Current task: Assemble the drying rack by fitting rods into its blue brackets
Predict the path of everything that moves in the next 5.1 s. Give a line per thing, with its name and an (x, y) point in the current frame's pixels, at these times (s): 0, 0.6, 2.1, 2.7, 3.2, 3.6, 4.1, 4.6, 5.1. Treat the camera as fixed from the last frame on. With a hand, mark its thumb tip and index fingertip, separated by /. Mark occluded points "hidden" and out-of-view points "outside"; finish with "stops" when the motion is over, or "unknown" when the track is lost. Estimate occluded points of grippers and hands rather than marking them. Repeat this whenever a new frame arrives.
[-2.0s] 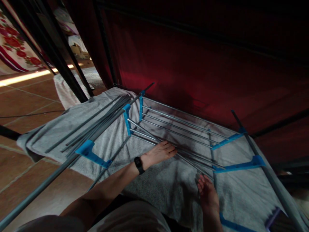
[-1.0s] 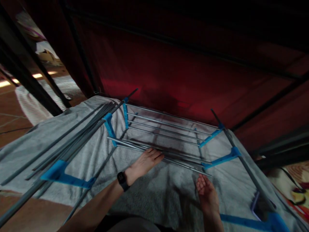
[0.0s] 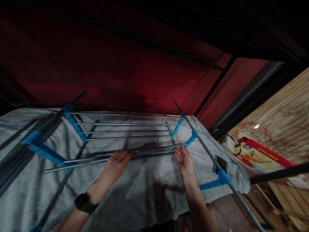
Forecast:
silver metal rod: (131, 155) (132, 153) (127, 150) (128, 152) (129, 152) (129, 152) (130, 150) stops
left hand: (126, 159)/(135, 153) (127, 157)/(136, 151) (128, 154)/(137, 148) (130, 155)/(138, 148) (133, 156)/(139, 149) (133, 156)/(139, 149) (131, 153)/(138, 148) (130, 153)/(139, 147) (129, 154)/(139, 149)
right hand: (182, 148)/(181, 147) (182, 147)/(181, 146) (185, 151)/(190, 144) stops

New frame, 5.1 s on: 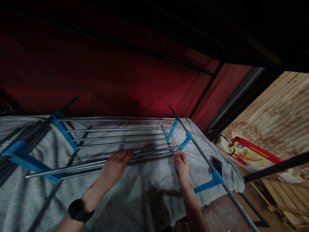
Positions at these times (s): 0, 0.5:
right hand: (177, 155)/(178, 153) (179, 148)/(179, 149)

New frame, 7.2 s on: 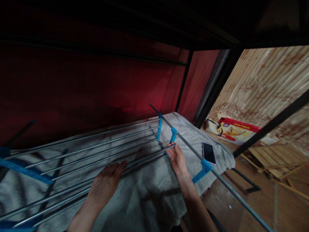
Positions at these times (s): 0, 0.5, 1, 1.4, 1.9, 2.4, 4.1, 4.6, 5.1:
silver metal rod: (123, 167) (116, 175) (112, 174) (113, 172) (114, 172) (115, 172) (108, 183) (109, 184) (104, 187)
left hand: (117, 172)/(126, 163) (122, 176)/(127, 168) (119, 172)/(123, 166) (120, 171)/(125, 164) (120, 171)/(125, 165) (119, 171)/(125, 164) (123, 176)/(126, 171) (122, 178)/(124, 173) (119, 181)/(123, 172)
right hand: (176, 145)/(173, 144) (175, 148)/(173, 147) (167, 147)/(168, 147) (168, 147)/(168, 147) (173, 147)/(174, 141) (171, 147)/(172, 140) unknown

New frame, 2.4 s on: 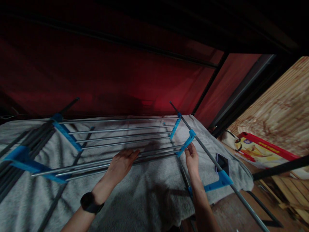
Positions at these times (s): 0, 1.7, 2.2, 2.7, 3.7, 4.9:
silver metal rod: (131, 156) (125, 164) (125, 165) (121, 166) (136, 160) (133, 158)
left hand: (135, 157)/(140, 152) (138, 162)/(141, 158) (137, 163)/(138, 159) (134, 165)/(138, 158) (137, 162)/(140, 158) (135, 161)/(137, 158)

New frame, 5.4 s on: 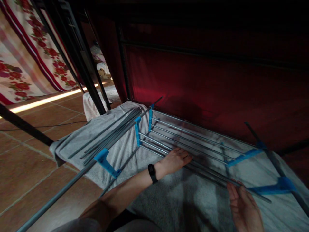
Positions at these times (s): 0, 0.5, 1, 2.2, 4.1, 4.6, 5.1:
silver metal rod: (184, 157) (185, 156) (188, 163) (185, 154) (178, 155) (190, 166) (189, 161)
left hand: (187, 161)/(191, 160) (187, 161)/(192, 158) (190, 168)/(196, 163) (189, 159)/(192, 156) (189, 161)/(188, 159) (199, 173)/(200, 169) (197, 169)/(197, 164)
right hand: (240, 189)/(241, 189) (237, 185)/(237, 183) (241, 187)/(239, 187) (245, 180)/(244, 180) (251, 193)/(260, 194) (242, 199)/(240, 194) (241, 193)/(238, 189)

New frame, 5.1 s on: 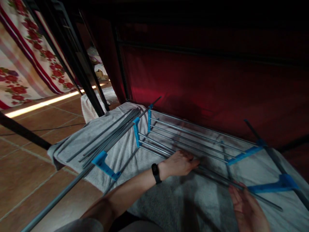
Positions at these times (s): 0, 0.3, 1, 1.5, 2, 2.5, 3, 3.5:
left hand: (197, 168)/(197, 164) (195, 167)/(195, 164) (194, 167)/(194, 164) (195, 167)/(194, 163) (194, 167)/(193, 163) (194, 162)/(198, 158) (232, 171)/(235, 167) (256, 190)/(255, 187)
right hand: (242, 192)/(240, 187) (239, 188)/(237, 184) (238, 187)/(237, 186) (239, 189)/(237, 186) (238, 187)/(236, 185) (240, 179)/(238, 179) (237, 178)/(236, 178) unknown

